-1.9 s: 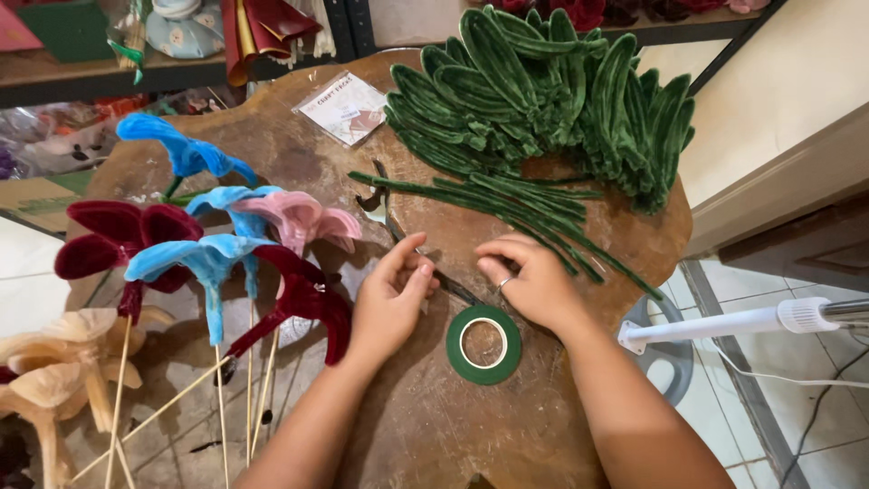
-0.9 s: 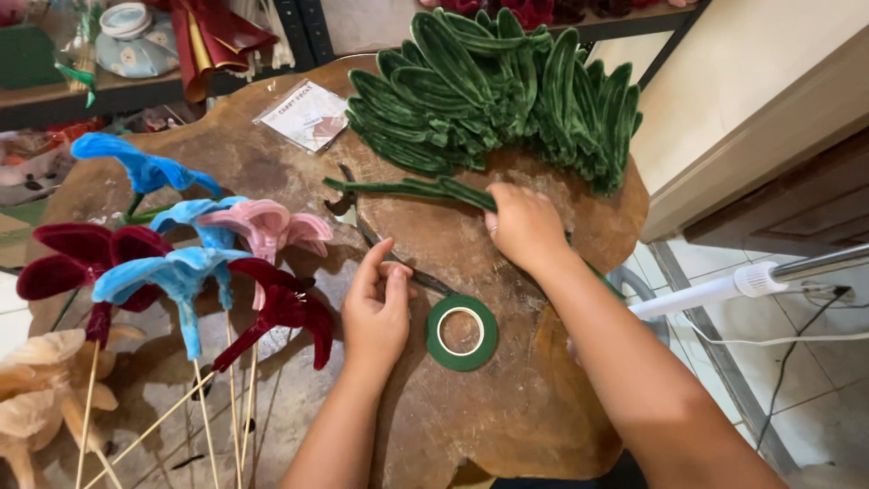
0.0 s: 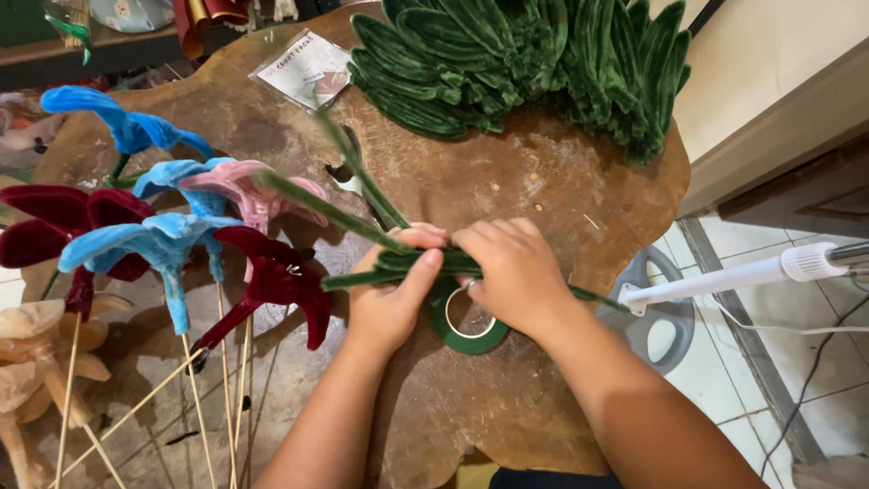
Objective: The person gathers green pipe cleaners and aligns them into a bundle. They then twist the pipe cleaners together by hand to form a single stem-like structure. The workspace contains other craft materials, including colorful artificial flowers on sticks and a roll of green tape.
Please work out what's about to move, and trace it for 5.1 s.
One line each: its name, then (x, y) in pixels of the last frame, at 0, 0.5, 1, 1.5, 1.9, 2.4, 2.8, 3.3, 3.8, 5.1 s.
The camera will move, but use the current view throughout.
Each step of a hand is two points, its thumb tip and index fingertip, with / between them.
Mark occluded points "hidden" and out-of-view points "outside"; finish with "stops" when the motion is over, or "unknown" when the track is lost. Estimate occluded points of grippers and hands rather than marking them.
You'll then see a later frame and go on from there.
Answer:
bundle of green pipe cleaners: (432, 259) (334, 287) (310, 279) (426, 283) (417, 274) (437, 243) (440, 242) (368, 299) (365, 257) (439, 219)
left hand: (441, 254)/(439, 245) (296, 299)/(318, 265) (238, 180)/(263, 161) (410, 322)/(391, 304) (409, 320)/(397, 314) (417, 262)/(428, 267) (456, 293)/(444, 259) (371, 326)/(387, 313) (371, 287)/(379, 269) (388, 227)/(382, 162)
right hand: (473, 285)/(455, 245) (543, 190)/(553, 155) (634, 311)/(570, 255) (500, 206)/(492, 200) (478, 241)/(472, 226) (469, 240)/(464, 221) (448, 253)/(442, 239) (413, 295)/(417, 284) (481, 254)/(484, 240) (498, 246)/(512, 234)

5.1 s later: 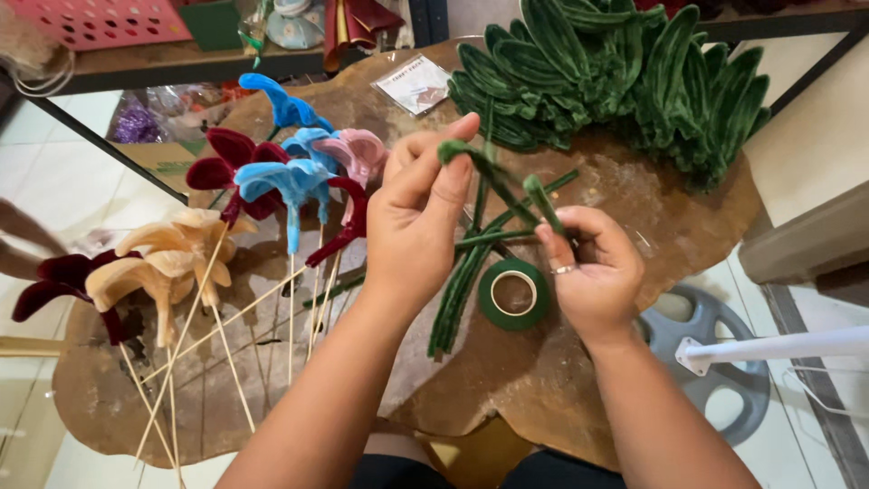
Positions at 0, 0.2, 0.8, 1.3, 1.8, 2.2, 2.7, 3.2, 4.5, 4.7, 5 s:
bundle of green pipe cleaners: (500, 183) (505, 187) (536, 202) (502, 191) (556, 179) (586, 205) (520, 209) (578, 268) (528, 321) (522, 323) (527, 319)
left hand: (462, 164)/(466, 124) (466, 155)/(472, 118) (529, 179)/(533, 134) (493, 143)/(486, 103) (543, 212)/(552, 172) (538, 294)/(527, 298) (523, 230)/(520, 248) (532, 348)/(529, 326) (548, 353)/(529, 380) (539, 351)/(526, 377) (548, 346)/(543, 367)
right hand: (546, 226)/(560, 218) (549, 223)/(563, 214) (537, 227)/(540, 221) (497, 255)/(515, 233) (544, 227)/(560, 217) (581, 210)/(607, 203) (557, 226)/(544, 214) (623, 189)/(595, 196) (551, 365)/(540, 377) (557, 360)/(539, 375) (558, 348)/(537, 362)

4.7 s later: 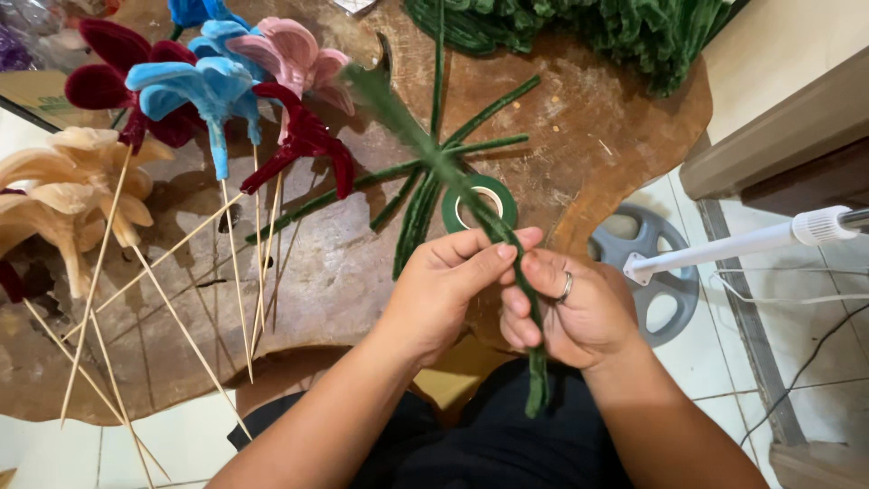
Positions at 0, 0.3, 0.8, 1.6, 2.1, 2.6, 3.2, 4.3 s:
bundle of green pipe cleaners: (492, 227) (496, 223) (478, 219) (427, 237) (426, 250) (423, 247) (432, 262) (351, 126)
green pipe cleaner: hidden hidden hidden hidden hidden hidden (404, 188) (600, 264)
roll of green tape: (479, 209) (479, 209) (479, 209) (479, 207) (533, 186) stops
left hand: (511, 251)/(499, 279) (520, 246)/(515, 268) (496, 226)/(502, 238) (446, 247)/(451, 253) (446, 264)/(452, 262) (449, 269)/(452, 271) (453, 286)/(463, 281) (371, 137)/(386, 129)
right hand: (528, 262)/(510, 280) (527, 252)/(506, 268) (508, 254)/(496, 275) (461, 255)/(469, 175) (522, 223)/(529, 151) (453, 175)/(446, 165) (417, 167)/(425, 163) (614, 251)/(606, 252)

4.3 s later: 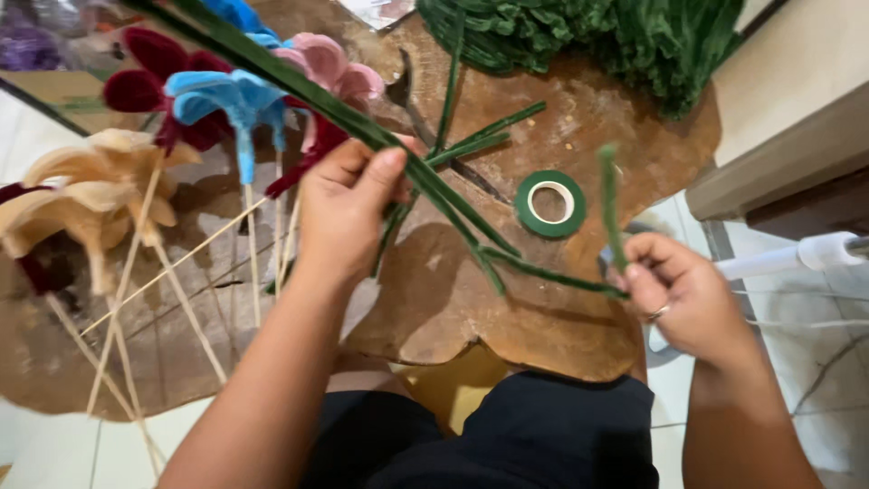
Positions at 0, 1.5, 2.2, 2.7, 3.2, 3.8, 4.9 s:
bundle of green pipe cleaners: (380, 141) (453, 158) (436, 179) (443, 192) (438, 180) (454, 175) (473, 228)
green pipe cleaner: (611, 283) (608, 248) (564, 245) (596, 224) (582, 232) (610, 243) (556, 253)
left hand: (399, 152)/(412, 145) (472, 173)/(478, 194) (477, 198)/(477, 180) (487, 214)/(495, 205) (479, 202)/(484, 182) (493, 201)/(500, 195) (513, 247)/(519, 229)
right hand: (626, 270)/(618, 270) (624, 223)/(622, 222) (579, 251)/(576, 229) (594, 231)/(584, 218) (583, 237)/(571, 224) (606, 246)/(591, 234) (571, 265)/(554, 243)

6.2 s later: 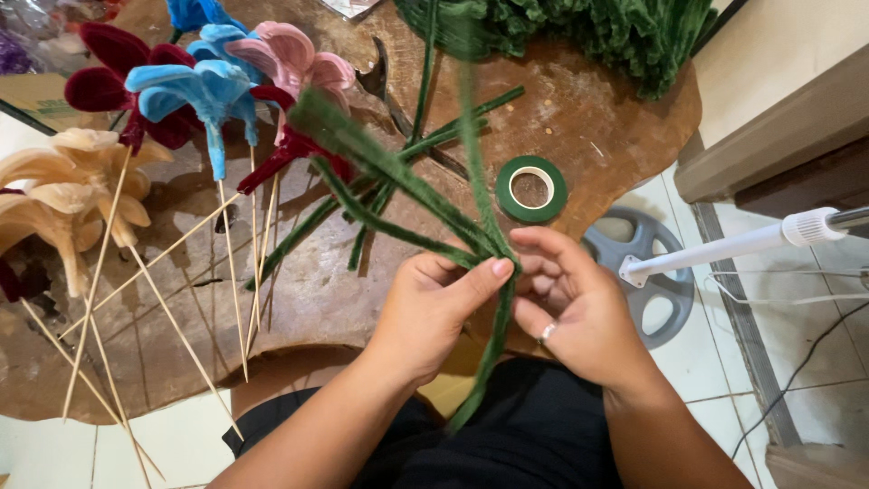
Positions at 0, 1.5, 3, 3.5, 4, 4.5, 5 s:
bundle of green pipe cleaners: (482, 247) (502, 244) (520, 262) (524, 262) (519, 262) (524, 267) (525, 275)
left hand: (520, 250)/(515, 264) (531, 277)/(524, 286) (534, 283)/(524, 298) (537, 285)/(536, 302) (535, 288)/(534, 308) (542, 296)/(543, 310) (538, 301)/(559, 284)
right hand: (505, 301)/(516, 231) (522, 289)/(518, 263) (537, 306)/(545, 281) (540, 302)/(547, 263) (546, 320)/(541, 272) (545, 319)/(552, 278) (543, 313)/(569, 239)

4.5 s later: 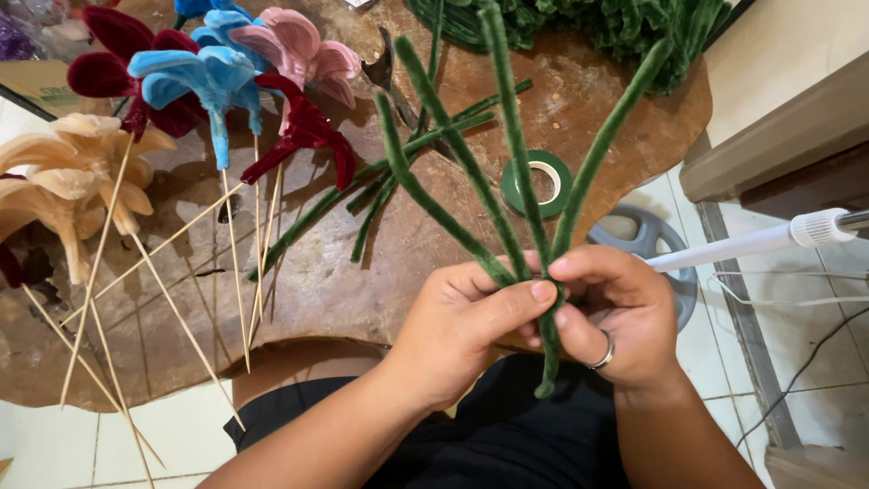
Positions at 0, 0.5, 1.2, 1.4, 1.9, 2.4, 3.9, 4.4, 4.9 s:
bundle of green pipe cleaners: (531, 261) (531, 269) (551, 323) (578, 323) (559, 307) (459, 264) (401, 271) (231, 323) (305, 261)
left hand: (549, 291)/(549, 305) (544, 296)/(566, 279) (562, 371)/(566, 364) (581, 404)/(540, 414) (576, 406)/(528, 409) (498, 274)/(495, 310) (430, 287)/(424, 317) (253, 378)/(288, 379) (337, 284)/(342, 319)
right hand: (552, 314)/(559, 273) (548, 308)/(576, 233) (603, 353)/(505, 311) (617, 400)/(550, 362) (560, 377)/(534, 345) (506, 289)/(517, 280) (501, 315)/(484, 268) (411, 190)/(374, 180) (471, 158)/(465, 151)

